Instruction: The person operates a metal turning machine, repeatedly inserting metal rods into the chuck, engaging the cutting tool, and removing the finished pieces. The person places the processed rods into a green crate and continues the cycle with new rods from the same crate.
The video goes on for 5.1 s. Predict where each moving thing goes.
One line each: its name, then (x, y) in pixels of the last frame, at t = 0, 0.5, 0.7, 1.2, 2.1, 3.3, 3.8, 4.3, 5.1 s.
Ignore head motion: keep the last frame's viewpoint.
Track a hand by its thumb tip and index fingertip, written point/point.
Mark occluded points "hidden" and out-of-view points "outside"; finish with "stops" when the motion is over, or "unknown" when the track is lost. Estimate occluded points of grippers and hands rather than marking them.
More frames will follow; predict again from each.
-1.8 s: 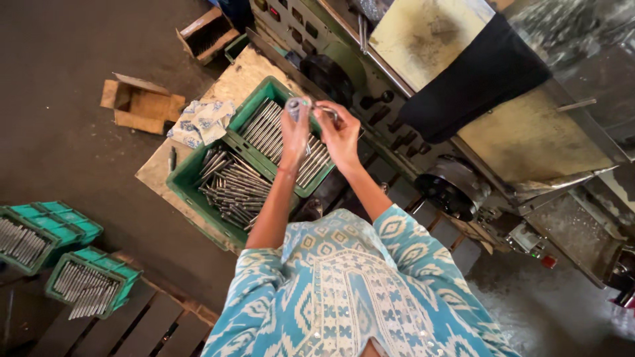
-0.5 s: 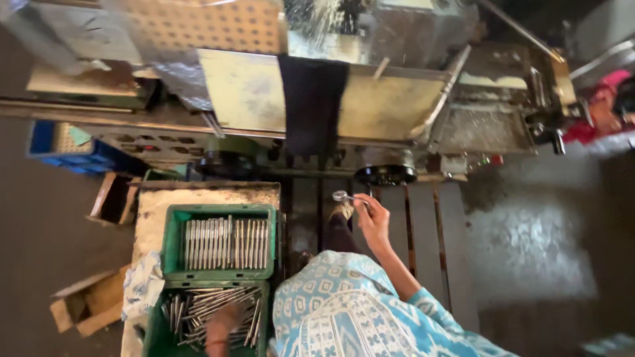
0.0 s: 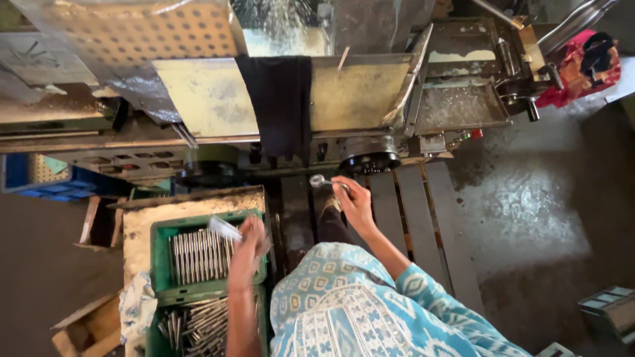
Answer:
ring-headed metal lathe dog: (323, 181) (297, 172) (297, 176) (290, 183) (290, 189) (295, 192) (299, 201) (299, 193) (305, 199)
steel rod: (228, 231) (280, 186) (281, 188) (281, 197) (272, 225) (269, 225) (277, 230) (277, 227) (282, 232)
left hand: (257, 228)/(260, 232) (287, 182)/(278, 166) (289, 185)/(272, 161) (292, 187)/(285, 179) (289, 182)/(286, 187) (297, 184)/(292, 189) (302, 194)/(298, 196) (299, 187)/(295, 193) (304, 191)/(299, 197)
right hand: (335, 187)/(333, 182) (318, 177)/(315, 171) (313, 180)/(310, 173) (316, 186)/(308, 185) (299, 200)/(312, 190) (305, 212)/(325, 195) (323, 229)/(342, 212) (317, 217)/(322, 223) (317, 216)/(317, 230)

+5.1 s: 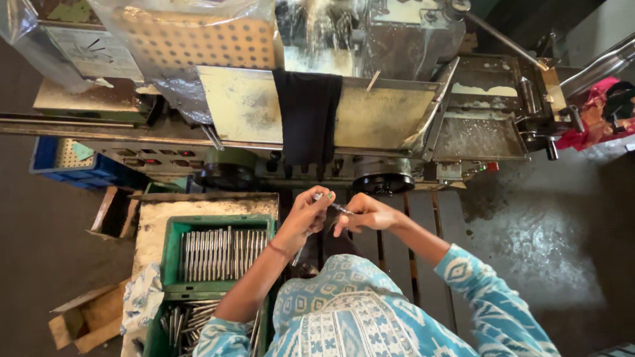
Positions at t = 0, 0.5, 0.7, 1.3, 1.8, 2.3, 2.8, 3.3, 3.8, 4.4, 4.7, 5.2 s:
ring-headed metal lathe dog: (330, 203) (352, 134) (370, 100) hidden hidden hidden (306, 7) outside (292, 12) (292, 11) (293, 4) outside
ring-headed metal lathe dog: hidden hidden hidden hidden hidden (291, 12) (318, 7) outside (283, 16) (283, 18) (284, 13) outside
steel rod: (306, 233) (327, 170) (336, 132) (331, 42) (322, 47) (323, 46) (322, 34) (335, 8) (312, 21) (313, 19) (314, 14) outside
steel rod: hidden hidden hidden hidden (321, 3) (321, 3) (331, 23) outside (308, 17) (310, 14) (310, 9) outside
long metal tailstock lever: (506, 40) (506, 40) (506, 40) (519, 44) (512, 46) (514, 44) (514, 41) (512, 37) (515, 34) (514, 40) (518, 21) (518, 26)
left hand: (329, 195)/(325, 201) (349, 130)/(349, 133) (371, 95)/(370, 99) (323, 3)/(313, 2) (313, 15)/(305, 17) (315, 14)/(307, 11) (326, 7)/(318, 8) outside (308, 12)/(293, 12) (310, 7)/(292, 10) (310, 2)/(293, 5) outside/(312, 3)
right hand: (340, 221)/(339, 234) (358, 145)/(376, 147) (398, 118)/(405, 117) (554, 46)/(551, 69) (554, 50)/(550, 72) (551, 55)/(547, 74) (558, 52)/(553, 71) (557, 51)/(552, 67) (558, 50)/(554, 67) (546, 65)/(543, 84) (543, 61)/(565, 59) (442, 166)/(440, 174)

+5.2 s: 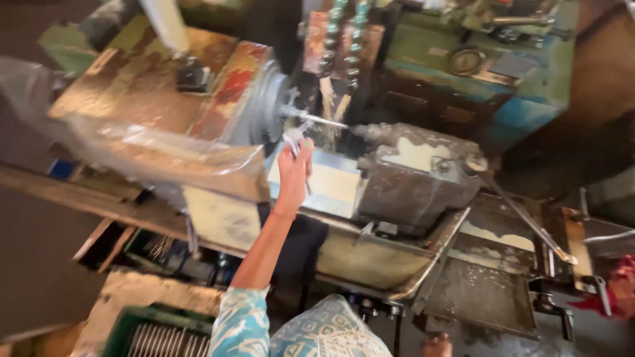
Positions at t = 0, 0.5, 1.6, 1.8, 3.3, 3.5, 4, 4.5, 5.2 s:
ring-headed metal lathe dog: (295, 136) (188, 305) (175, 354) (181, 339) (294, 338) (294, 335) (288, 330) (264, 328) (265, 336)
steel rod: (301, 165) outside outside outside outside stops
steel rod: hidden hidden hidden hidden hidden hidden outside (252, 339) (244, 352)
left hand: (306, 142)/(306, 153) (200, 300)/(190, 302) (175, 332)/(179, 351) (170, 331)/(184, 343) outside outside outside (259, 335)/(257, 312) (269, 352)/(260, 340)
right hand: (432, 309)/(428, 319) (389, 303)/(385, 305) (195, 335)/(196, 328) (188, 343)/(188, 330) (307, 340)/(307, 332) (311, 339)/(308, 333) (301, 331)/(301, 324) (285, 333)/(283, 324) (304, 313)/(292, 335)

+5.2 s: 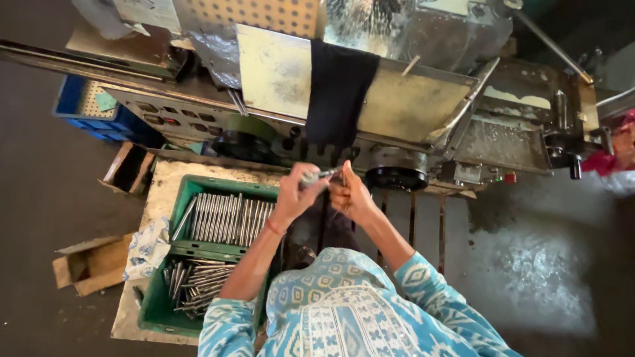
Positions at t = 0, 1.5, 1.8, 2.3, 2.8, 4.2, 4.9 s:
ring-headed metal lathe dog: (319, 176) (333, 186) (336, 184) (325, 199) (310, 206) (249, 223) (418, 65)
steel rod: (304, 185) (307, 207) (311, 212) (298, 223) (285, 235) (255, 251) (392, 94)
left hand: (327, 185)/(318, 174) (335, 180)/(330, 178) (340, 177)/(332, 181) (328, 191)/(321, 195) (307, 196)/(298, 207) (256, 208)/(251, 211) (423, 78)/(417, 73)
right hand: (350, 163)/(341, 182) (343, 219)/(359, 211) (354, 210)/(367, 209) (336, 225)/(344, 231) (314, 214)/(334, 214) (393, 203)/(399, 212) (445, 120)/(450, 125)

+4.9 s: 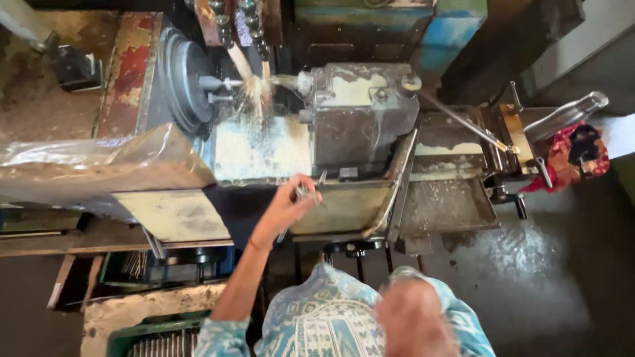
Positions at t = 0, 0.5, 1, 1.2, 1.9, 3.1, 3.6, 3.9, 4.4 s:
ring-headed metal lathe dog: hidden hidden (222, 86) (224, 89) (229, 88) (217, 91) (220, 95) (212, 70) (167, 281)
ring-headed metal lathe dog: (304, 192) (267, 135) (243, 97) (242, 97) (238, 86) (225, 89) (228, 90) (229, 69) (229, 69)
steel rod: hidden hidden (247, 86) (249, 94) (256, 93) (246, 92) (247, 96) (237, 98) (168, 301)
steel rod: (290, 218) (267, 115) (260, 111) (260, 110) (264, 88) (251, 87) (253, 88) (250, 77) (250, 77)
left hand: (316, 196)/(309, 192) (250, 86)/(245, 89) (247, 88)/(240, 83) (247, 90)/(240, 88) (257, 84)/(240, 83) (244, 82)/(225, 85) (236, 79)/(225, 86) (232, 73)/(229, 79) (178, 267)/(180, 271)
right hand: (331, 268)/(341, 264) (489, 124)/(491, 148) (490, 132)/(488, 144) (490, 130)/(489, 145) (502, 128)/(497, 139) (490, 137)/(488, 148) (475, 168)/(487, 168) (421, 236)/(415, 242) (372, 233)/(369, 238)

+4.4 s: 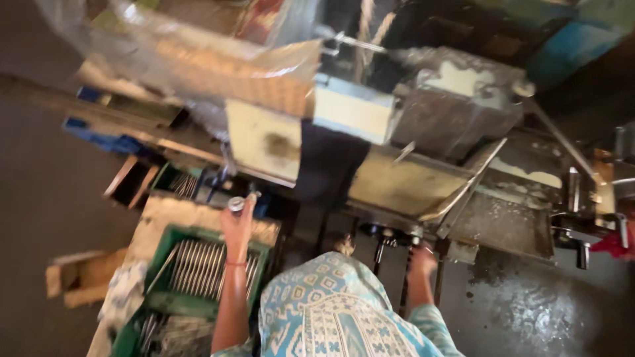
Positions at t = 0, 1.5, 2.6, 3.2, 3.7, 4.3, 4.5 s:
ring-headed metal lathe dog: (239, 203) (166, 268) (324, 274) (325, 267) (323, 274) (298, 273) (297, 274)
steel rod: (236, 220) (163, 279) (216, 254) hidden hidden hidden hidden
left hand: (252, 195)/(252, 199) (170, 249)/(172, 269) (230, 252)/(230, 245) (179, 281)/(163, 271) (190, 269)/(176, 263) (212, 342)/(214, 340) (213, 344)/(216, 345)
right hand: (427, 231)/(420, 235) (185, 267)/(187, 252) (339, 280)/(343, 274) (340, 276)/(345, 269) (337, 282)/(342, 274) (311, 276)/(314, 268) (309, 279)/(314, 271)

